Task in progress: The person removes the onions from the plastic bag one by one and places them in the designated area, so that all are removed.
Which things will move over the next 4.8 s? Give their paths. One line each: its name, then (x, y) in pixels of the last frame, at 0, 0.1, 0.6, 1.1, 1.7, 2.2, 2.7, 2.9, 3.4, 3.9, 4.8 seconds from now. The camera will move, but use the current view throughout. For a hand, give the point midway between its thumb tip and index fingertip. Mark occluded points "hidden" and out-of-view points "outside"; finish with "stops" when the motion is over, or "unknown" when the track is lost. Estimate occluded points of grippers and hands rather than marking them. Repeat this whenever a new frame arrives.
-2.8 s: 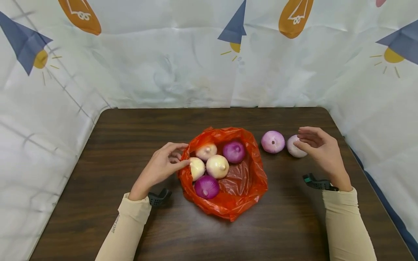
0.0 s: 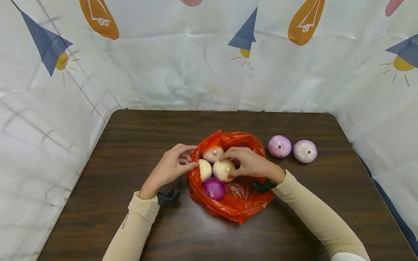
pale yellow peeled onion: (224, 170) (224, 170) (223, 172) (224, 173) (225, 173) (228, 172) (230, 175) (230, 174) (234, 169) (245, 158) (272, 149)
right hand: (217, 171) (217, 171) (217, 172) (217, 173) (217, 174) (219, 175) (221, 177) (222, 177) (227, 170) (241, 158) (270, 149)

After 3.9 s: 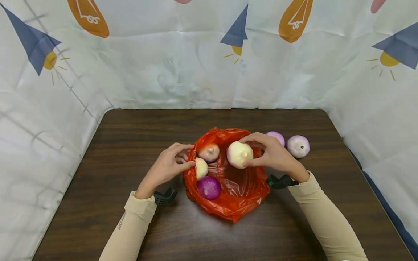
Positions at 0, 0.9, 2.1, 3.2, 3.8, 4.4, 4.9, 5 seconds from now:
pale yellow peeled onion: (240, 154) (266, 145) (278, 155) (274, 164) stops
right hand: (235, 155) (264, 145) (275, 155) (271, 162) (274, 161) (277, 156) (270, 152) (268, 151)

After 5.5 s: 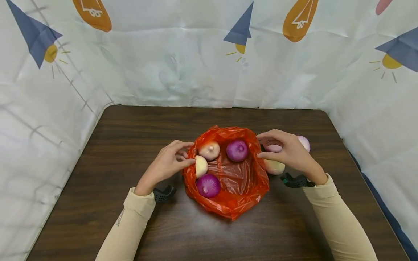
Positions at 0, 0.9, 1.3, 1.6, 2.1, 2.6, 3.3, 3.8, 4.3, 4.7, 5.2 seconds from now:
dark purple peeled onion: (208, 186) (208, 186) (208, 186) (208, 186) (208, 185) (209, 185) (215, 180) (225, 172) (241, 160) (257, 151) (279, 141)
right hand: (253, 149) (218, 162) (209, 170) (203, 179) (201, 186) (201, 187) (210, 180) (221, 173) (240, 162) (257, 153) (281, 142)

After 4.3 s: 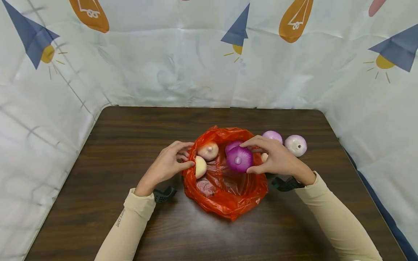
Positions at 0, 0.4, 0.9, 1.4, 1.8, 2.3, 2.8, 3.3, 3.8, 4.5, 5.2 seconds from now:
dark purple peeled onion: (240, 159) (255, 150) (277, 140) (299, 129) (312, 127) (319, 129) (318, 136) (315, 143) (314, 146) stops
right hand: (238, 161) (255, 152) (279, 141) (302, 131) (316, 128) (324, 130) (323, 137) (319, 144) (318, 147) (323, 144) (320, 138)

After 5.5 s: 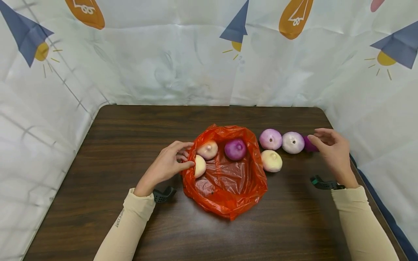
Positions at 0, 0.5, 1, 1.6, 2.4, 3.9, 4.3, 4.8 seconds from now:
pale yellow peeled onion: (200, 166) (200, 166) (200, 166) (200, 166) (200, 166) (198, 172) (203, 171) (217, 164)
right hand: (309, 135) (283, 134) (247, 137) (215, 145) (192, 162) (185, 173) (195, 173) (211, 166)

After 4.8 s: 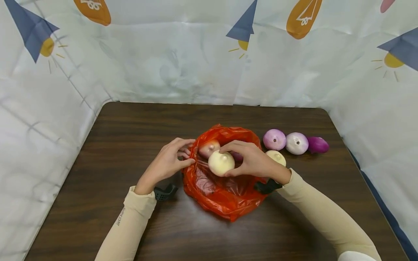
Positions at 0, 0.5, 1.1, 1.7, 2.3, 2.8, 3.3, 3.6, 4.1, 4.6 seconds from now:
pale yellow peeled onion: (221, 163) (238, 156) (259, 149) (280, 147) (298, 151) (302, 156) (301, 160) (299, 164) stops
right hand: (216, 166) (234, 159) (257, 153) (280, 150) (298, 153) (301, 158) (300, 162) (298, 164) (298, 165) (303, 163)

